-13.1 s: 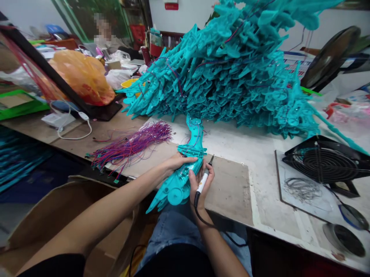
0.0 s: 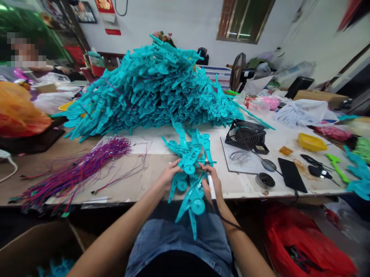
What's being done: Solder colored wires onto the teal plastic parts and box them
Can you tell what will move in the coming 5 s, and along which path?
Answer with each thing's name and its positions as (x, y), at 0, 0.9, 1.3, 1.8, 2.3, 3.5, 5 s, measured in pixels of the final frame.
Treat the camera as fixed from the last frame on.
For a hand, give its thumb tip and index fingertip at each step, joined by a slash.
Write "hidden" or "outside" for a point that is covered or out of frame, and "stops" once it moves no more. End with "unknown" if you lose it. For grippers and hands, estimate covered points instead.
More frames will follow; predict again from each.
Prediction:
white soldering iron: (209, 182) (217, 172) (189, 180) (189, 163) (204, 164) (215, 164) (157, 136)
curved teal plastic part: (182, 164) (175, 164) (156, 156) (163, 162) (160, 156) (160, 156) (157, 152)
curved teal plastic part: (190, 163) (181, 161) (179, 167) (184, 157) (183, 156) (172, 149) (172, 149)
curved teal plastic part: (199, 169) (205, 152) (204, 149) (204, 149) (200, 150) (193, 151) (193, 151)
curved teal plastic part: (205, 160) (218, 155) (216, 154) (216, 154) (216, 154) (209, 149) (208, 150)
thin red and blue wire: (132, 169) (132, 169) (132, 169) (132, 169) (132, 169) (132, 167) (144, 155)
left hand: (186, 171)/(187, 160) (184, 174)/(177, 162) (150, 173)/(148, 163) (155, 181)/(156, 171) (184, 187)/(187, 174) (104, 181)/(108, 172) (139, 155)/(146, 159)
right hand: (205, 179)/(203, 169) (207, 165)/(206, 160) (186, 174)/(183, 169) (185, 160)/(184, 154) (203, 162)/(200, 156) (203, 160)/(208, 152) (157, 136)/(148, 131)

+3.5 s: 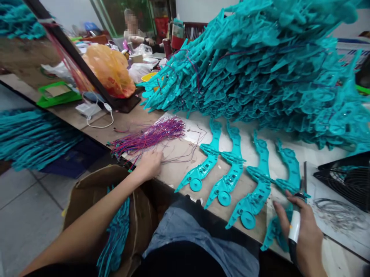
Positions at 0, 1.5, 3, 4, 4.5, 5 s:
white soldering iron: (296, 222) (218, 139) (237, 196) (224, 206) (231, 196) (204, 166)
thin red and blue wire: (179, 158) (196, 154) (201, 161) (202, 159) (202, 158) (198, 158)
left hand: (157, 164)/(162, 155) (194, 158)/(198, 161) (201, 168)/(198, 170) (198, 167)/(197, 169) stops
right hand: (274, 202)/(286, 192) (217, 139)/(210, 131) (219, 178)/(217, 170) (209, 188)/(206, 182) (215, 177)/(213, 170) (196, 158)/(193, 150)

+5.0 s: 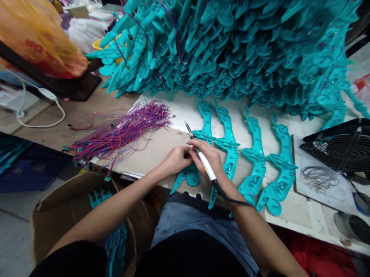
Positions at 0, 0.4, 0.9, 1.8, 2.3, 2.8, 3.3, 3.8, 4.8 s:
white soldering iron: (203, 160) (222, 165) (248, 193) (234, 200) (241, 202) (251, 202) (250, 198) (245, 195) (244, 199)
thin red and blue wire: (193, 148) (200, 146) (199, 146) (197, 146) (197, 146) (197, 146) (205, 144) (207, 145) (210, 143)
left hand: (193, 157)/(193, 158) (202, 152)/(198, 153) (198, 155)/(194, 156) (196, 157)/(191, 158) (195, 157)/(191, 158) (195, 158)/(191, 158) (203, 153)/(200, 155) stops
right hand: (193, 151)/(188, 142) (209, 152)/(207, 144) (225, 172)/(220, 170) (214, 182)/(210, 179) (220, 181)/(215, 179) (229, 180)/(225, 177) (227, 175)/(222, 174) (223, 174)/(218, 171) (224, 177)/(219, 173)

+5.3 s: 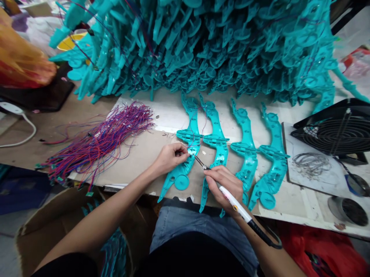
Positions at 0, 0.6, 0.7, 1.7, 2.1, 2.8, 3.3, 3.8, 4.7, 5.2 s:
white soldering iron: (229, 198) (232, 199) (234, 199) (243, 200) (262, 192) (238, 183) (238, 185) (241, 185) (247, 182) (298, 209)
curved teal plastic part: (192, 142) (192, 142) (192, 142) (192, 142) (192, 142) (191, 147) (195, 150) stops
thin red and blue wire: (195, 140) (195, 140) (196, 139) (195, 141) (194, 145) hidden hidden hidden (179, 163) (179, 163)
left hand: (189, 154)/(186, 156) (189, 154)/(186, 156) (189, 154)/(187, 155) (188, 155)/(187, 156) (187, 156)/(187, 157) (190, 173)/(181, 155) (207, 115)/(198, 113) (198, 111)/(193, 110) outside unknown
right hand: (207, 177)/(202, 174) (210, 177)/(204, 174) (212, 177)/(206, 173) (219, 176)/(215, 171) (241, 170)/(238, 162) (227, 169)/(225, 158) (231, 170)/(227, 159) (235, 170)/(230, 159) (241, 172)/(239, 162) (284, 183)/(289, 169)

